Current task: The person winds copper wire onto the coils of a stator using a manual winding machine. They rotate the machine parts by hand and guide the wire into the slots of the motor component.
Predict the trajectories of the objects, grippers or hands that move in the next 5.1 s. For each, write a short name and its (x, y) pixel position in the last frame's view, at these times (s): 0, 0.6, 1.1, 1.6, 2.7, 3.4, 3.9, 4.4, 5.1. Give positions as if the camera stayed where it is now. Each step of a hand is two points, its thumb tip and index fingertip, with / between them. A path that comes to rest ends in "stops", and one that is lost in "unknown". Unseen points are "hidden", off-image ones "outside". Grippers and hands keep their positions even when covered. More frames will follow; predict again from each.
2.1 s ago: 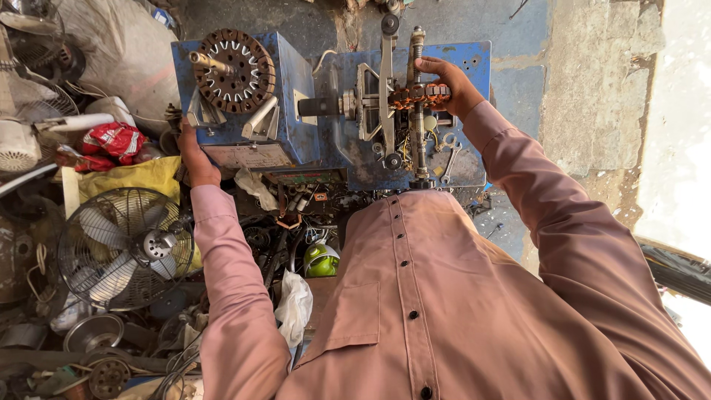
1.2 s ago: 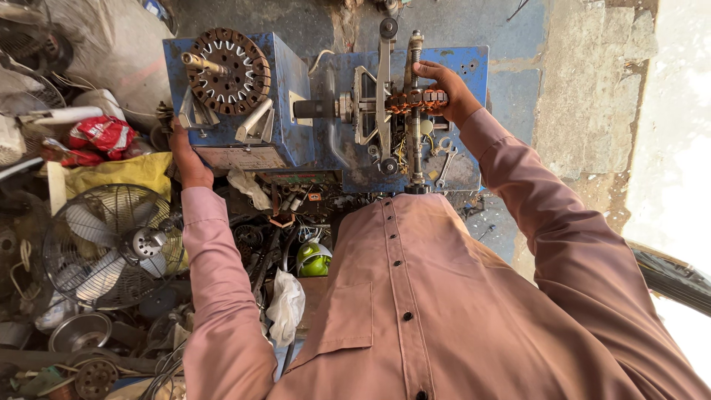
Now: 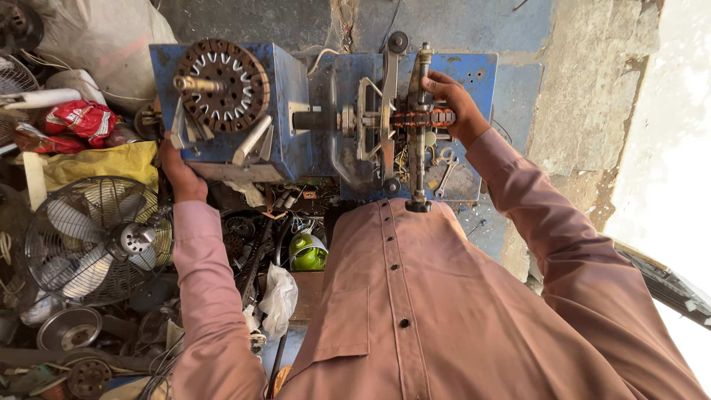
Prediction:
left hand: (169, 139)/(179, 124) (159, 133)/(168, 120) (158, 126)/(166, 111) (159, 128)/(169, 116) (159, 131)/(172, 118) (158, 131)/(167, 119) (155, 130)/(163, 116) (155, 127)/(166, 133) (155, 130)/(165, 120)

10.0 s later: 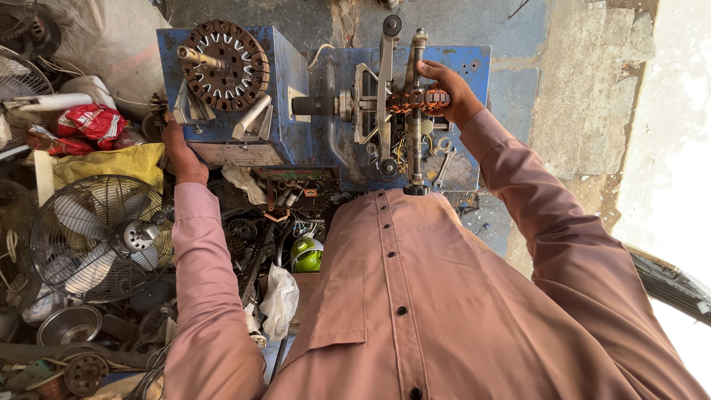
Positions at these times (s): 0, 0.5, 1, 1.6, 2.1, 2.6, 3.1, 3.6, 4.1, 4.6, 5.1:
copper-wound stator on a steel shaft: (419, 101) (419, 100) (420, 101) (418, 101) (418, 101) (424, 98) (445, 101) (446, 106) (447, 96) (449, 92) (452, 100)
left hand: (169, 120)/(180, 112) (168, 119)/(180, 113) (169, 119)/(180, 114) (170, 119)/(181, 111) (168, 118)/(181, 111) (174, 118)/(187, 119) (326, 140)/(325, 138) (409, 101)/(408, 111) (438, 142)/(446, 126) (442, 78)/(430, 79) (431, 55)/(428, 56)
right hand: (420, 62)/(420, 61) (421, 61)/(421, 61) (423, 61)/(423, 62) (421, 61)/(421, 62) (421, 62)/(419, 61) (467, 78)/(474, 67) (425, 124)/(452, 90) (453, 101)/(460, 88) (459, 114)/(454, 106) (434, 125)/(445, 99) (486, 93)/(468, 93)

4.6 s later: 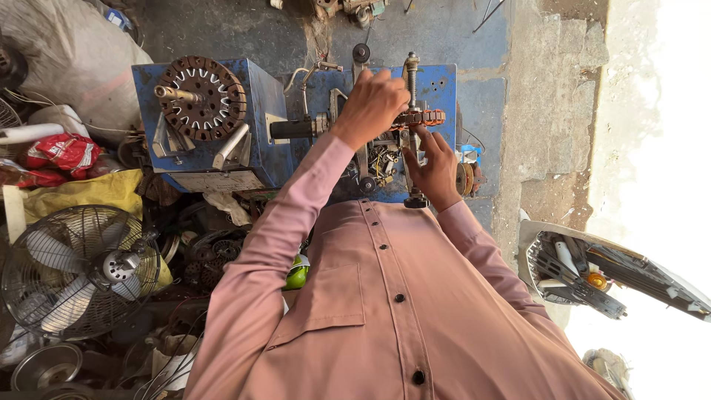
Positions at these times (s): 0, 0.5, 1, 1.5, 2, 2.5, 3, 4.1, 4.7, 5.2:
copper-wound stator on a steel shaft: (416, 118) (420, 122) (422, 120) (396, 127) (388, 127) (401, 132) (403, 126) (397, 120) stops
left hand: (408, 104)/(397, 105) (397, 83)/(394, 84) (389, 72)/(384, 78) (386, 72)/(389, 69) (399, 67)/(392, 67) (98, 167)/(108, 148) (125, 206)/(123, 208) (287, 186)/(302, 185) (197, 212)/(195, 205) (155, 152)/(160, 144)
right hand: (404, 149)/(412, 124) (451, 115)/(434, 115) (417, 127)/(425, 119) (409, 121)/(400, 117) (393, 128)/(386, 120) (414, 88)/(406, 91) (410, 85)/(405, 89) (405, 88)/(397, 90) (405, 85)/(397, 90) (391, 96)/(391, 87)

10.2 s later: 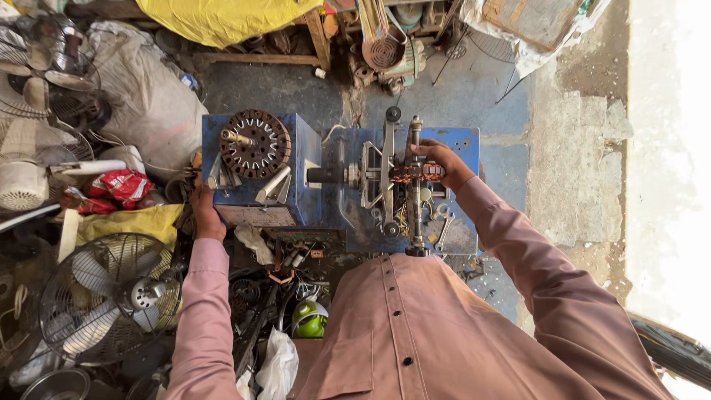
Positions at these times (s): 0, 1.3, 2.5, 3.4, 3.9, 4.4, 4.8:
left hand: (204, 183)/(205, 177) (204, 186)/(203, 182) (206, 187)/(208, 183) (206, 185)/(215, 182) (206, 183)/(214, 183) (209, 184)/(218, 184) (205, 190)/(211, 184)

